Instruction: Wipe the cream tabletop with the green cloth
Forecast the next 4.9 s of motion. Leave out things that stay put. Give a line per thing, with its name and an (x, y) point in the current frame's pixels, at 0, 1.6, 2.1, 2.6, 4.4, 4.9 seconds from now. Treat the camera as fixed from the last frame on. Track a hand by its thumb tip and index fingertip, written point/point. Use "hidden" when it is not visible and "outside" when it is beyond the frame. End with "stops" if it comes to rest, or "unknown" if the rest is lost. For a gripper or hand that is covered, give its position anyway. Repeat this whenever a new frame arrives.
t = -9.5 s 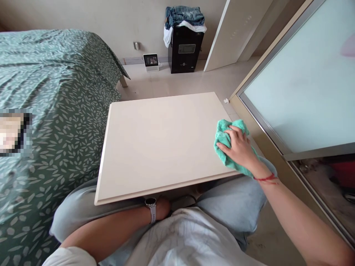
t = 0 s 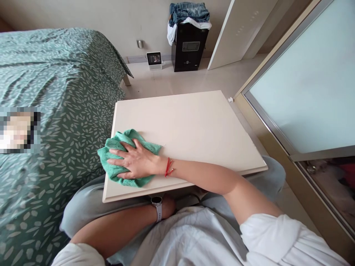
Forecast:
green cloth: (128, 157) (189, 148) (124, 158) (138, 157) (118, 172) (133, 172)
right hand: (119, 171)/(108, 161) (173, 150)/(172, 135) (106, 174)/(106, 156) (127, 171)/(119, 157) (95, 189)/(97, 169) (119, 200)/(111, 177)

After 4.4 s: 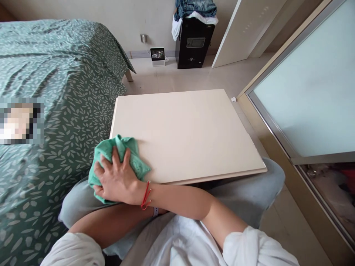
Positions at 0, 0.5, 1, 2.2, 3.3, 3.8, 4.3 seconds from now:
green cloth: (117, 167) (132, 168) (203, 162) (226, 104) (138, 104) (127, 126) (202, 104)
right hand: (93, 183)/(96, 163) (116, 194)/(109, 171) (187, 173)/(183, 154) (216, 98)/(220, 93) (121, 107)/(124, 100) (118, 137)/(109, 127) (190, 106)/(189, 95)

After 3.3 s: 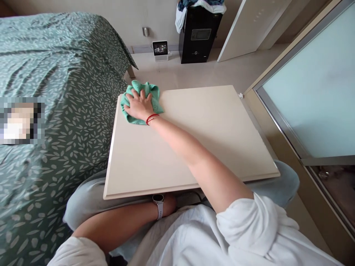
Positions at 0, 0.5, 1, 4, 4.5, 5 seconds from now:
green cloth: (140, 102) (130, 125) (207, 102) (198, 113) (131, 132) (162, 129)
right hand: (123, 105)/(126, 97) (120, 137)/(111, 126) (196, 103)/(194, 92) (179, 114)/(183, 99) (112, 145)/(110, 124) (149, 140)/(141, 123)

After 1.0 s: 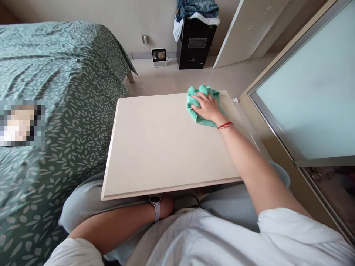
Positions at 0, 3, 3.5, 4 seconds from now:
green cloth: (204, 106) (194, 117) (129, 134) (160, 132)
left hand: (170, 208)/(170, 208) (116, 121)/(123, 125) (115, 122)/(121, 124) unknown
right hand: (192, 107)/(191, 97) (177, 117)/(181, 104) (111, 147)/(109, 127) (148, 142)/(140, 126)

